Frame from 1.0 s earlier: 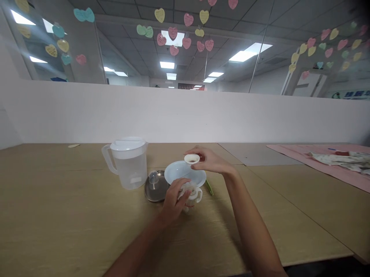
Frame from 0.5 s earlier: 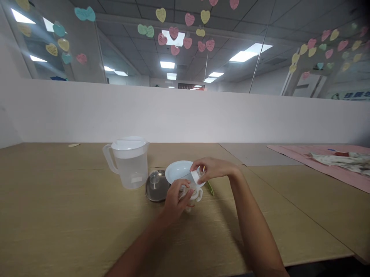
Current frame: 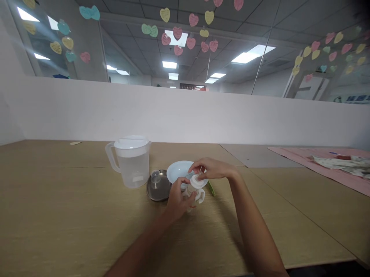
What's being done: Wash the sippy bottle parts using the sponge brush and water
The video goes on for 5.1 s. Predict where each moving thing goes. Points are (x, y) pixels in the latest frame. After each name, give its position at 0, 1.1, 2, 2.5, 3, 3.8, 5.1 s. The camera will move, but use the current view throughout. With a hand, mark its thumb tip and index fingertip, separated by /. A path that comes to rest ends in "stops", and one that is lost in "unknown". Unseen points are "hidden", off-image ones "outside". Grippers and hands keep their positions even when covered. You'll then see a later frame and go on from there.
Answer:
white screw collar ring: (198, 182) (194, 188) stops
clear silicone nipple: (200, 175) (195, 178) (194, 182) (194, 181) (194, 183) hidden (193, 182)
left hand: (195, 192)/(190, 184) (199, 200)/(189, 182) (198, 201)/(193, 183) (199, 201)/(194, 184) (198, 201)/(194, 183) (199, 202)/(193, 189) (163, 181)/(161, 172)
right hand: (199, 179)/(189, 174) (200, 178)/(189, 176) (201, 178)/(184, 179) (199, 181)/(184, 177) (191, 183)/(185, 178) (191, 183)/(185, 181) (189, 174)/(186, 174)

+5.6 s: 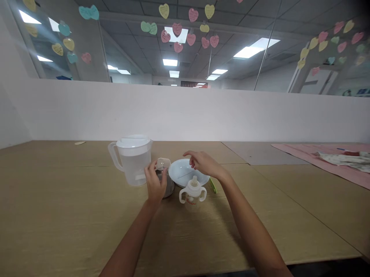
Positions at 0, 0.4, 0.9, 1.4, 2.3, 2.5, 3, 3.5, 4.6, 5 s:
clear dome bottle cap: (162, 165) (180, 169) (193, 172) (194, 178) stops
left hand: (165, 171)/(158, 161) (177, 179)/(173, 171) (197, 197)/(190, 173) (201, 197)/(195, 185) (201, 198)/(194, 187) (202, 198)/(195, 186) (202, 197)/(195, 188) (202, 197)/(195, 187) (202, 197)/(196, 186) (201, 197)/(195, 183)
right hand: (196, 164)/(183, 158) (185, 176)/(171, 163) (195, 179)/(191, 167) (196, 190)/(189, 178) (194, 193)/(191, 177) (191, 188)/(193, 178) (192, 187)/(194, 178) (194, 189)/(193, 177) (195, 190)/(194, 180) (194, 189)/(194, 181)

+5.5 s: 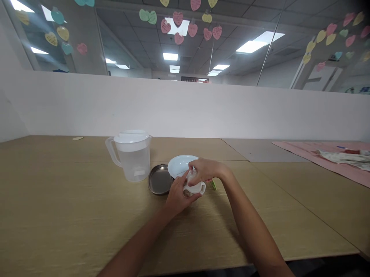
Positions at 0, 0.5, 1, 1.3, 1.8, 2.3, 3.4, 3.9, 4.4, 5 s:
clear dome bottle cap: (193, 175) (192, 176) (192, 175) (192, 175) (192, 174) (200, 155) (180, 168) stops
right hand: (191, 186)/(192, 176) (190, 187)/(191, 176) (189, 184)/(191, 176) (188, 184)/(190, 176) (189, 182)/(190, 174) (203, 163)/(200, 152) (189, 186)/(191, 176) (189, 189)/(193, 181) (193, 186)/(187, 179) (195, 179)/(188, 174)

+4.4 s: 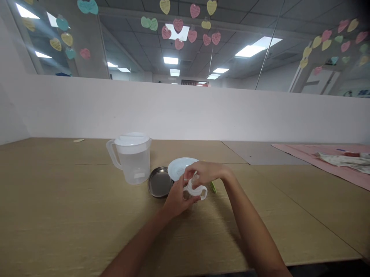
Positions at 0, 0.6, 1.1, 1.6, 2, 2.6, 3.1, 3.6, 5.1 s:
white screw collar ring: (195, 186) (196, 186) (197, 158) (191, 162) (192, 163) (202, 155) (197, 157) (199, 156) (178, 176)
clear silicone nipple: (196, 178) (196, 177) (200, 150) (192, 157) (195, 159) (205, 152) (200, 154) (202, 153) (178, 169)
left hand: (201, 198)/(192, 177) (200, 200)/(191, 174) (200, 203)/(186, 170) (186, 184)/(188, 176) (184, 183)/(189, 177) (184, 181)/(188, 176) (181, 179)/(184, 176) (181, 178)/(184, 178) (183, 178)/(179, 170)
right hand: (195, 188)/(188, 182) (196, 182)/(189, 176) (204, 151)/(202, 142) (192, 154)/(190, 149) (196, 157)/(192, 151) (209, 151)/(203, 148) (204, 152)/(198, 149) (206, 152)/(200, 149) (173, 168)/(173, 165)

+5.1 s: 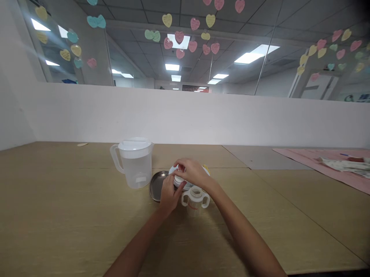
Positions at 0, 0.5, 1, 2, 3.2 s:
clear silicone nipple: (180, 173) (180, 173) (183, 176) (191, 173) (194, 179)
right hand: (174, 172)/(174, 169) (172, 176)/(179, 180) (175, 173)/(190, 182) (184, 164)/(185, 178) (197, 187)/(194, 178)

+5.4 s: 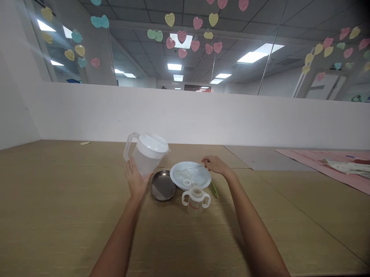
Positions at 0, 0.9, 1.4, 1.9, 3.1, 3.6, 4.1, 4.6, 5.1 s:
clear dome bottle cap: (184, 174) (184, 174) (184, 174) (184, 174) (184, 174) (184, 174) (184, 174) (182, 171) (183, 157)
translucent lidded water pitcher: hidden hidden (162, 158) (166, 159) (144, 153) (141, 155) (137, 157) (137, 162) (137, 162)
yellow sponge brush with green handle: (213, 185) (213, 185) (213, 185) (213, 185) (213, 185) (213, 185) (213, 185) (211, 174) (230, 165)
right hand: (206, 163)/(202, 163) (226, 176)/(225, 177) (226, 177)/(224, 177) (225, 177)/(224, 176) (225, 177)/(224, 177) (225, 177)/(225, 177) (226, 177)/(224, 178) (209, 182)/(209, 183) (226, 172)/(225, 170)

